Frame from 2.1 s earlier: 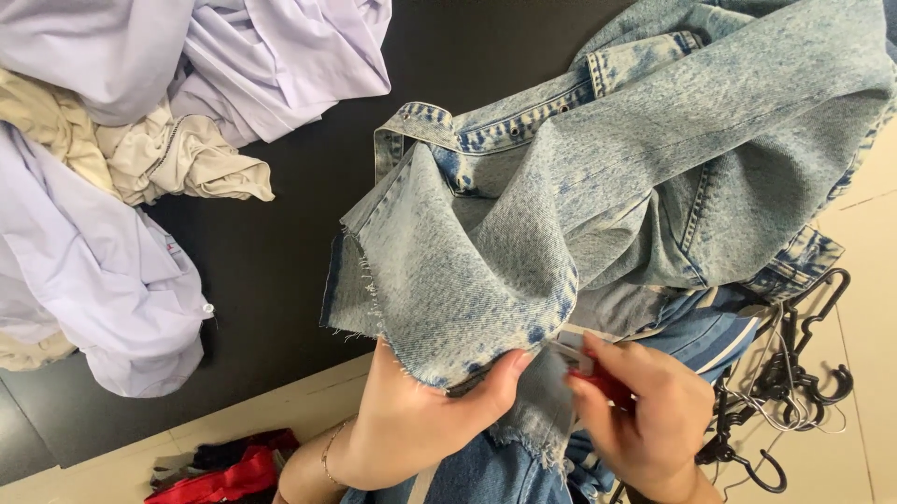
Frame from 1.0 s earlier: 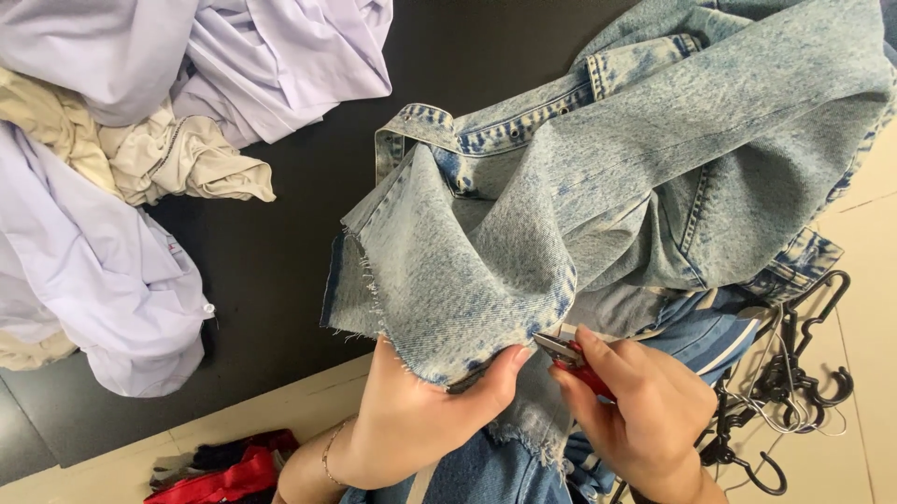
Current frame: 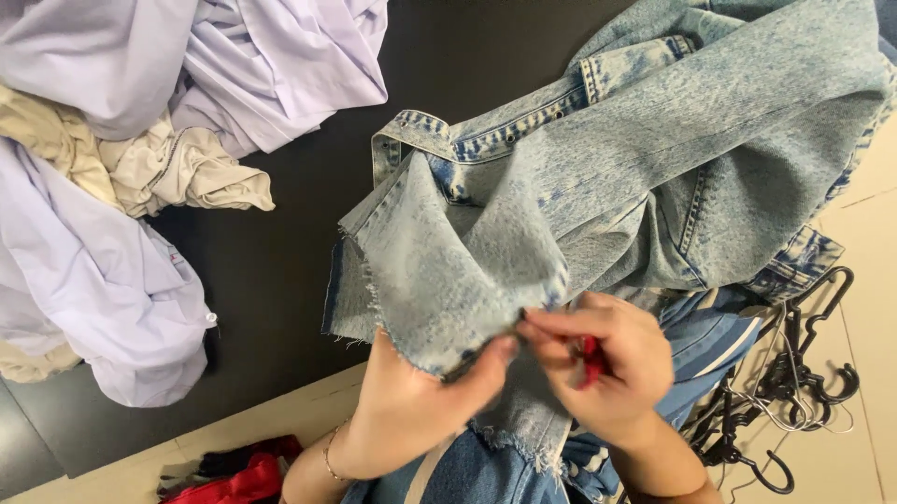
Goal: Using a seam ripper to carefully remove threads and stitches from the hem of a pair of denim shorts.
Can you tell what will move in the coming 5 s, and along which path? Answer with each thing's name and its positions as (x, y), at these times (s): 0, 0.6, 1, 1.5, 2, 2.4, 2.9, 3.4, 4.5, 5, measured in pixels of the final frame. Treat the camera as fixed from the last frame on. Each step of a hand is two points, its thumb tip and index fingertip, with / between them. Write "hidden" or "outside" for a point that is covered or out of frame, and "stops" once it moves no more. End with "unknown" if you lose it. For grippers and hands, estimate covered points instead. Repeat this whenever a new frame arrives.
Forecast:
light acid-wash denim garment: (600, 185) (599, 181) (583, 193) (577, 201) (579, 201) (582, 199) (584, 198) (580, 200) (578, 202) (569, 206)
red-handled thread snips: (590, 358) (559, 303) (540, 356) (568, 444) (568, 430) (567, 424) stops
left hand: (512, 348)/(508, 335) (459, 285)/(488, 277) (481, 323)/(475, 307) (499, 380)/(470, 348) (511, 405)/(517, 390) (506, 399)/(510, 366) (502, 397)/(511, 365) (505, 387)/(510, 379) (511, 384)/(492, 394) (508, 369)/(454, 400)
right hand: (539, 329)/(537, 316) (504, 294)/(520, 281) (503, 354)/(508, 336) (592, 433)/(514, 447) (594, 407)/(509, 412) (589, 396)/(532, 435) (586, 398)/(526, 436) (580, 391)/(510, 420) (584, 395)/(529, 423) (592, 408)/(531, 389)

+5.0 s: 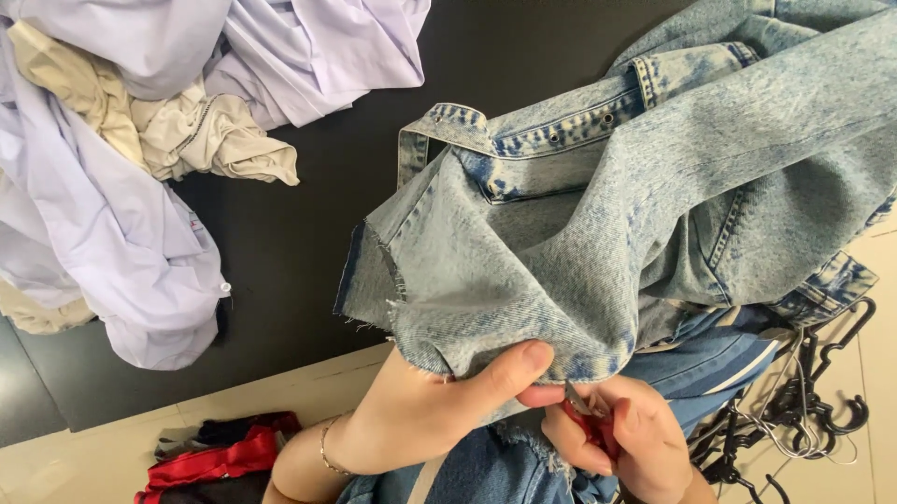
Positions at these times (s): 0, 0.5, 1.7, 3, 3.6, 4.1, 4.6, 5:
red-handled thread snips: (591, 419) (591, 411) (588, 408) (600, 419) (597, 401) stops
left hand: (546, 359)/(486, 386) (537, 365)/(532, 359) (541, 367)/(537, 384) (544, 362)/(531, 354) (504, 394)/(525, 352) (499, 379)/(533, 357) (516, 390)/(540, 361) (558, 371)/(541, 345)
right hand: (621, 409)/(557, 384) (616, 398)/(528, 393) (615, 393)/(530, 382) (631, 411)/(543, 409) (628, 392)/(585, 432) (622, 387)/(589, 432) (624, 385)/(598, 434) (625, 385)/(600, 434)

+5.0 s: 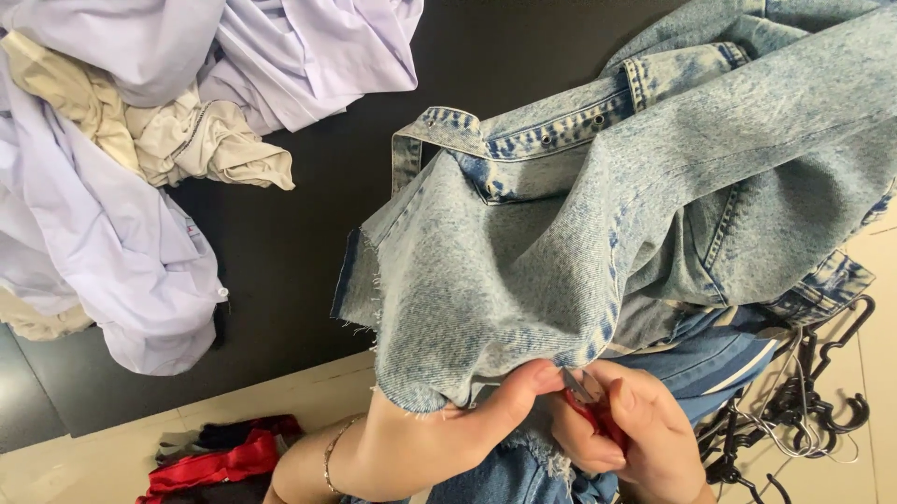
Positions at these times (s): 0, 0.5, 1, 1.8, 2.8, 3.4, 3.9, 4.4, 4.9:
light acid-wash denim garment: (621, 195) (620, 195) (620, 195) (619, 227) (627, 260) (629, 261) (627, 252) (632, 243) (641, 224)
red-handled thread snips: (590, 406) (589, 403) (613, 408) (611, 488) outside (619, 494) (759, 458) (719, 468) (663, 495)
left hand: (552, 377)/(535, 351) (546, 384)/(548, 365) (517, 382)/(531, 354) (546, 399)/(540, 361) (556, 431)/(548, 439) (566, 428)/(507, 474) (548, 414)/(550, 390) (563, 434)/(544, 369) (577, 425)/(543, 383)
right hand: (618, 392)/(595, 440) (603, 400)/(558, 378) (640, 400)/(559, 392) (608, 395)/(602, 379) (643, 440)/(651, 411) (609, 450)/(635, 409) (705, 396)/(714, 372) (660, 406)/(668, 391) (699, 472)/(612, 496)

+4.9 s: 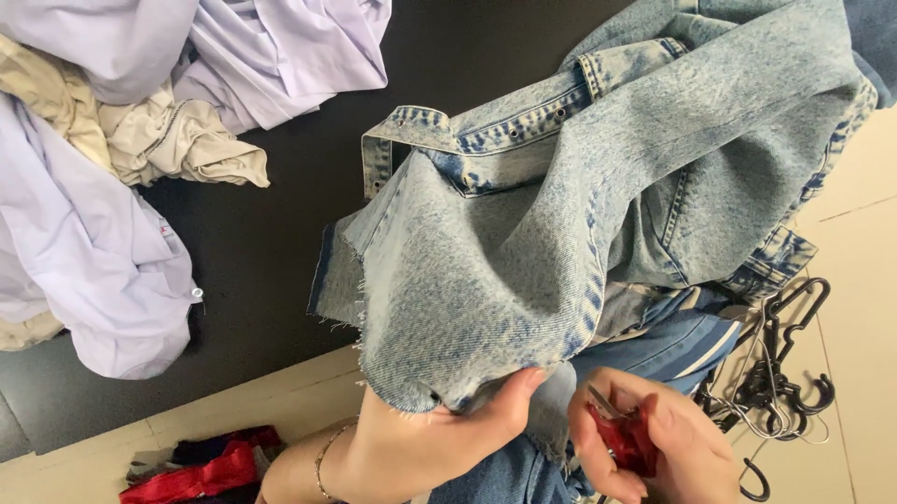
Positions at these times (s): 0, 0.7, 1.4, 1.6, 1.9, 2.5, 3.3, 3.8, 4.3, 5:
light acid-wash denim garment: (593, 183) (590, 182) (585, 182) (585, 182) (584, 182) (572, 186) (576, 179) stops
red-handled thread snips: (622, 434) (638, 410) (718, 387) (713, 389) (615, 418) (606, 388) (590, 391) stops
left hand: (543, 377)/(510, 338) (544, 388)/(534, 354) (529, 378)/(512, 344) (523, 375)/(498, 328) (528, 373)/(516, 337) (523, 369)/(527, 345) (511, 357)/(507, 337) (514, 359)/(504, 327) (513, 358)/(515, 338) (514, 357)/(522, 351)
right hand: (651, 403)/(579, 446) (578, 383)/(594, 368) (700, 335)/(692, 338) (682, 344)/(666, 343) (596, 351)/(598, 326) (605, 384)/(618, 322) (620, 372)/(530, 355) stops

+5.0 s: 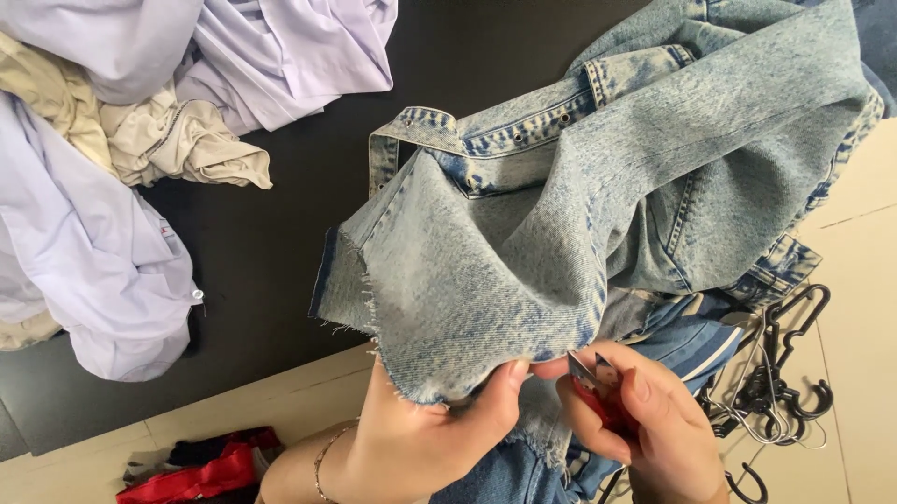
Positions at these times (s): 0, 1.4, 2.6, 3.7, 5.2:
red-handled thread snips: (601, 396) (662, 361) (611, 342) (656, 436) (636, 448)
left hand: (526, 370)/(534, 364) (522, 368)/(527, 361) (532, 316)/(543, 293) (561, 400)/(553, 344) (546, 397)/(548, 349)
right hand: (633, 383)/(540, 367) (651, 323)/(630, 325) (564, 312)/(567, 304) (603, 382)/(596, 366) (605, 368)/(602, 354)

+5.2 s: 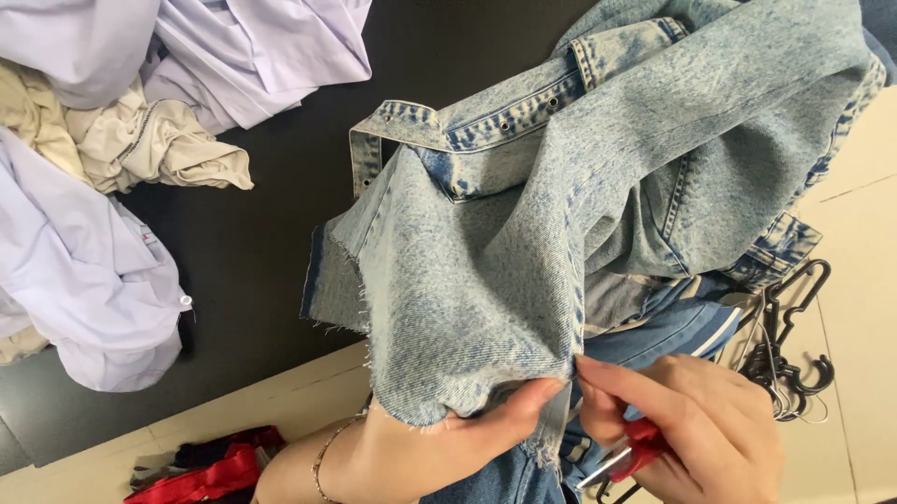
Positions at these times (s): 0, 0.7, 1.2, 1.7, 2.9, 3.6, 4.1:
red-handled thread snips: (631, 454) (609, 427) (607, 414) (606, 410) (594, 395) (584, 392) (577, 390)
left hand: (540, 397)/(540, 349) (524, 388)/(524, 362) (550, 379)/(532, 361) (543, 397)/(538, 346) (540, 388)/(546, 349) (544, 390)/(539, 344) (541, 386)/(530, 333)
right hand: (598, 370)/(594, 356) (636, 394)/(543, 400) (624, 376)/(542, 405) (630, 376)/(538, 398) (615, 367)/(547, 390) (609, 367)/(543, 388) (603, 369)/(535, 385)

